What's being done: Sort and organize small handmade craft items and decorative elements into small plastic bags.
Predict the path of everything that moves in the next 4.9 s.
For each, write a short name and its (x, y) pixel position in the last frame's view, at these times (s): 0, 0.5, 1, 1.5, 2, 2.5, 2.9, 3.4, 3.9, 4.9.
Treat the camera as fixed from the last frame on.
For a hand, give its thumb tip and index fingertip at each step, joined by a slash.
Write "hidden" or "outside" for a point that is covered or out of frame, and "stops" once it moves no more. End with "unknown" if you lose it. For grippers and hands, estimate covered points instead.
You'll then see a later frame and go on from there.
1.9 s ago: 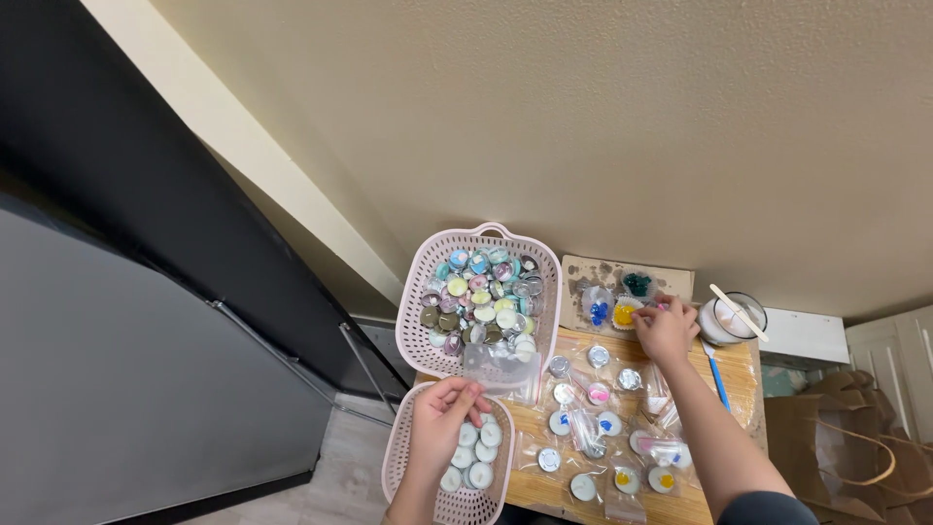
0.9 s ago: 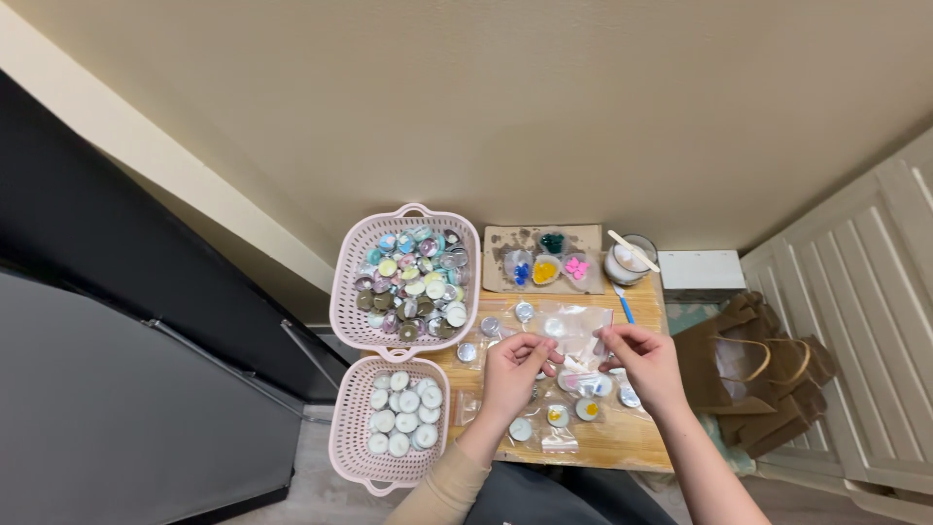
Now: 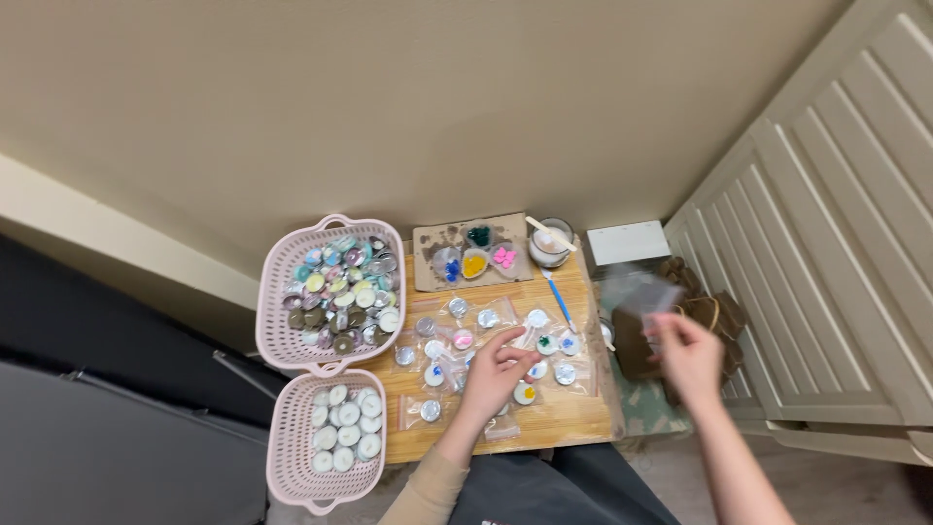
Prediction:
empty clear plastic bag: (639, 295) (677, 329) (677, 329) hidden hidden hidden hidden hidden hidden hidden
small pink basket of white tealights: (328, 439) (328, 439) (328, 439) (372, 436) (367, 418) (370, 420) (371, 420) (370, 418) (373, 419) (381, 414)
white tealight candle: hidden hidden (412, 309) (417, 308) (421, 307) (398, 397) (398, 397) (398, 397) (398, 397) hidden
white tealight candle: hidden hidden hidden hidden hidden (401, 304) (416, 307) (397, 414) (397, 414) hidden
left hand: (532, 358)/(525, 332) (484, 357)/(483, 343) (438, 375)/(440, 366) (346, 410)/(338, 404) (362, 409)/(354, 396) (362, 411)/(362, 403) (364, 409)/(364, 401) (360, 409)/(362, 401) (361, 410)/(363, 401) (363, 402)/(363, 393)
right hand: (661, 320)/(650, 317) (696, 336)/(703, 338) (753, 326)/(765, 316) (445, 302)/(442, 272) (427, 324)/(431, 299) (399, 307)/(420, 301) (423, 310)/(435, 314) (405, 293)/(425, 274) (407, 301)/(418, 279) (417, 375)/(414, 337)

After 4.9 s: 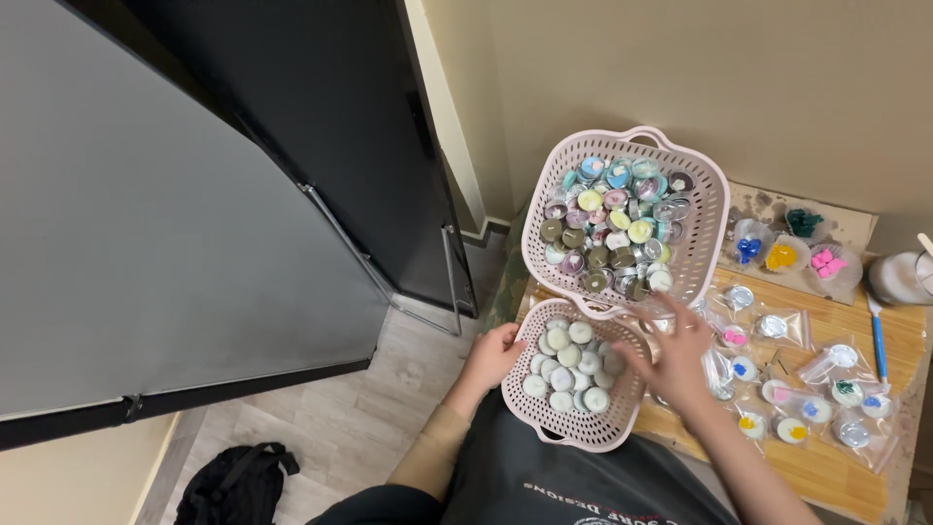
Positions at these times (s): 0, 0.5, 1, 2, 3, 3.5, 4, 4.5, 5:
white tealight candle: (660, 281) (638, 313) (616, 342) (604, 364) hidden hidden hidden hidden hidden
white tealight candle: hidden hidden (653, 272) (643, 273) (589, 364) (571, 362) stops
left hand: (525, 342)/(525, 331) (520, 343)/(520, 334) (519, 341)/(518, 335) (515, 343)/(516, 336) (518, 344)/(518, 335) (563, 220)/(559, 185) (586, 275)/(581, 230) (617, 299)/(639, 267) (576, 246)/(581, 207)
right hand: (616, 349)/(633, 310) (649, 287)/(664, 260) (617, 365)/(623, 329) (646, 297)/(659, 264) (580, 386)/(582, 343) (623, 386)/(633, 358) (634, 387)/(637, 370) (636, 390)/(638, 374) (638, 396)/(640, 382)

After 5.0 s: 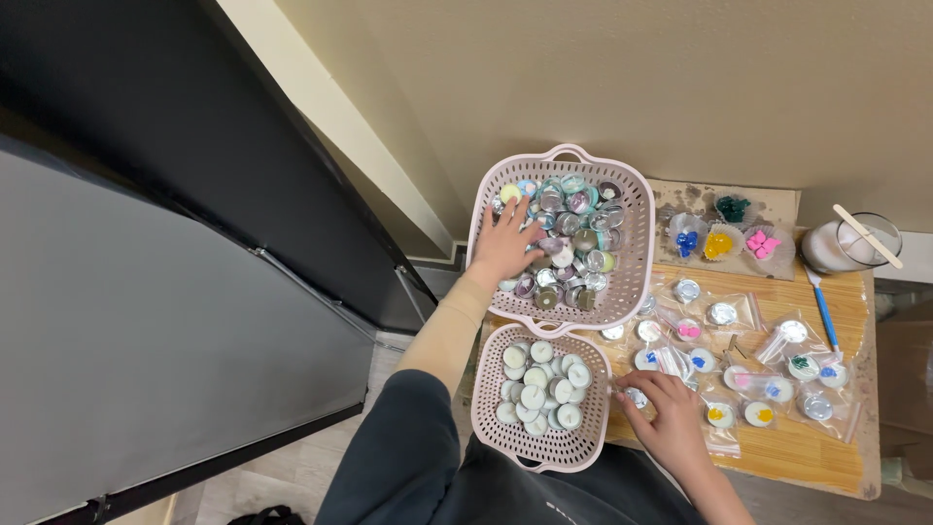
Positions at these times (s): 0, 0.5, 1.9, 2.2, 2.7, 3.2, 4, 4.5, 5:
pinkish white tealight candle: (561, 255) (559, 255) hidden (499, 390) stops
left hand: (542, 259)/(540, 220) (558, 272)/(547, 234) (539, 306)/(530, 283) (537, 289)/(552, 249) (505, 291)/(537, 245) (511, 245)/(526, 218) (517, 260)/(530, 248) (510, 277)/(524, 262) (529, 311)/(531, 298)
right hand: (622, 399)/(622, 384) (622, 400)/(622, 385) (612, 383)/(610, 370) (618, 384)/(618, 370) (623, 384)/(621, 369) (621, 384)/(620, 369) (621, 384)/(619, 370) (624, 379)/(623, 365) (567, 235)/(581, 199)

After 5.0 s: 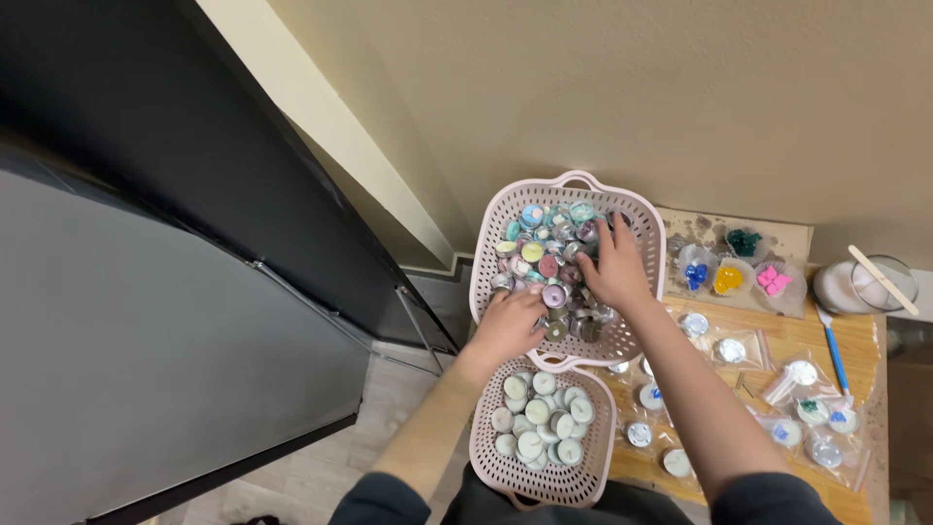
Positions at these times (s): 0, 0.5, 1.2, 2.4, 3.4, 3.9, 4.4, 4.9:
tealight with yellow decoration: hidden hidden hidden hidden (758, 390) (801, 388) (822, 392) (821, 373)
small clear zip bag: hidden hidden hidden hidden (795, 389) (825, 385) (835, 394) (817, 384)
left hand: (539, 332)/(541, 319) (533, 341)/(533, 323) (532, 355)/(530, 340) (688, 433)/(682, 416) (769, 394)/(761, 355) (809, 404)/(775, 367) (824, 417)/(807, 395) (805, 406)/(815, 395)
right hand: (580, 257)/(596, 221) (550, 305)/(552, 267) (621, 303)/(624, 274) (696, 343)/(719, 322) (867, 418)/(914, 378) (818, 390)/(798, 389) (791, 418)/(803, 399) (807, 407)/(800, 410)

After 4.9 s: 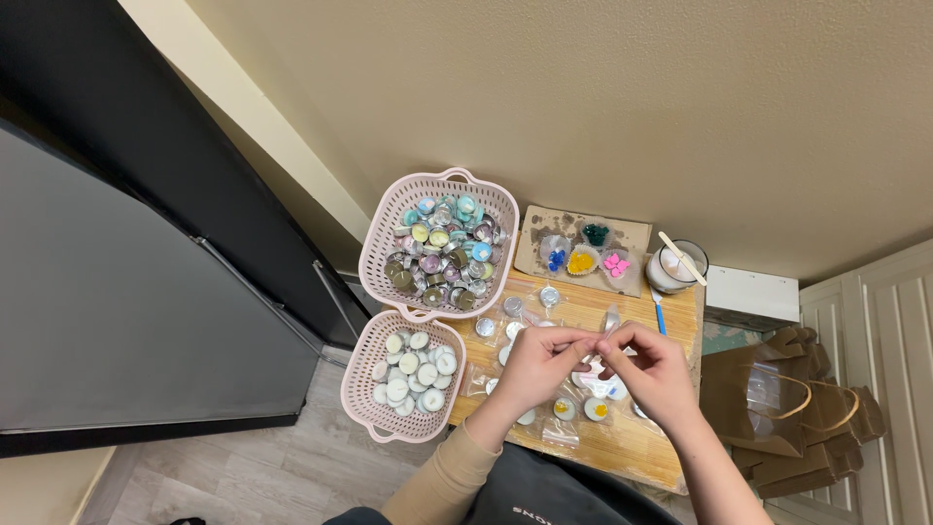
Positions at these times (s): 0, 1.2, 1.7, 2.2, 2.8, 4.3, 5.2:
tealight with yellow decoration: (611, 319) (602, 330) (577, 349) (569, 348) hidden (644, 341) (623, 361)
small clear zip bag: (608, 328) (595, 337) (596, 353) (595, 345) (614, 348) (657, 350) (637, 362)
zip bag with white contents: hidden hidden hidden hidden hidden (587, 330) (607, 311)
left hand: (591, 342)/(604, 336) (581, 347)/(576, 342) (615, 396)/(616, 320) (605, 368)/(603, 320) (615, 372)/(616, 326) (585, 351)/(572, 309) (590, 328)/(589, 301)
right hand: (603, 349)/(602, 353) (595, 342)/(604, 350) (615, 344)/(622, 362) (612, 351)/(616, 339) (608, 353)/(599, 342) (665, 345)/(661, 350) (646, 362)/(642, 336)

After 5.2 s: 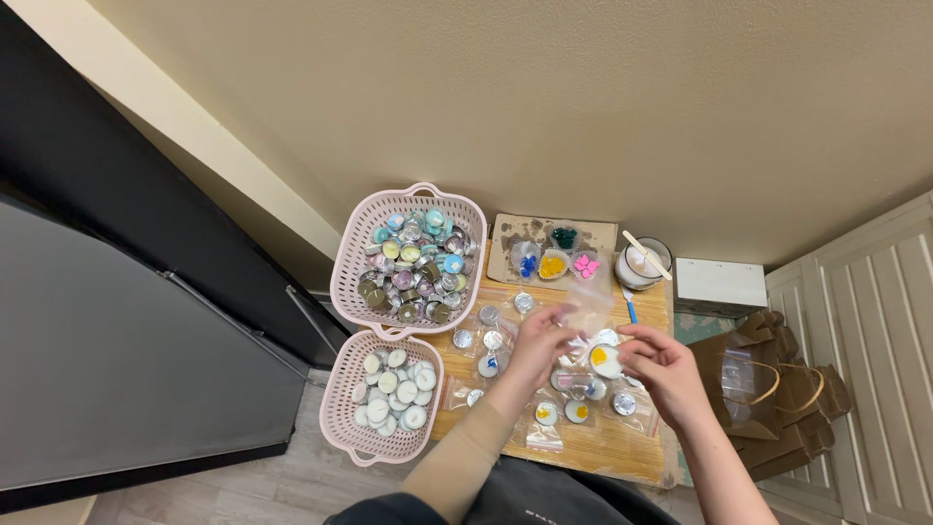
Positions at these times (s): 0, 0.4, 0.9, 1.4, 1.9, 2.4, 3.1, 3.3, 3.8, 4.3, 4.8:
tealight with yellow decoration: (605, 359) (594, 367) (590, 382) (588, 384) (600, 383) (615, 377) (617, 350) (614, 356) (603, 359) (605, 360) (617, 355)
small clear zip bag: (618, 359) (608, 367) (606, 379) (604, 381) (616, 382) (630, 377) (633, 355) (631, 359) (787, 369) (734, 391) hidden
zip bag with white contents: (586, 311) (598, 326) (588, 344) (579, 337) (587, 342) (593, 343) (605, 315) (605, 315) hidden hidden hidden
left hand: (570, 329)/(567, 302) (580, 348)/(577, 331) (584, 322)/(586, 325) (587, 318)/(588, 322) (594, 315)/(597, 313) (599, 314)/(600, 318) (620, 394)/(603, 318) (624, 381)/(620, 336) (614, 384)/(608, 345) (614, 383)/(608, 344) (630, 379)/(620, 334)
right hand: (627, 359)/(621, 332) (610, 361)/(605, 349) (604, 371)/(597, 361) (603, 372)/(595, 362) (616, 373)/(609, 361) (632, 369)/(625, 355) (645, 348)/(640, 331) (640, 352)/(636, 335) (810, 393)/(828, 381) (754, 396)/(768, 387) (724, 354)/(726, 342)

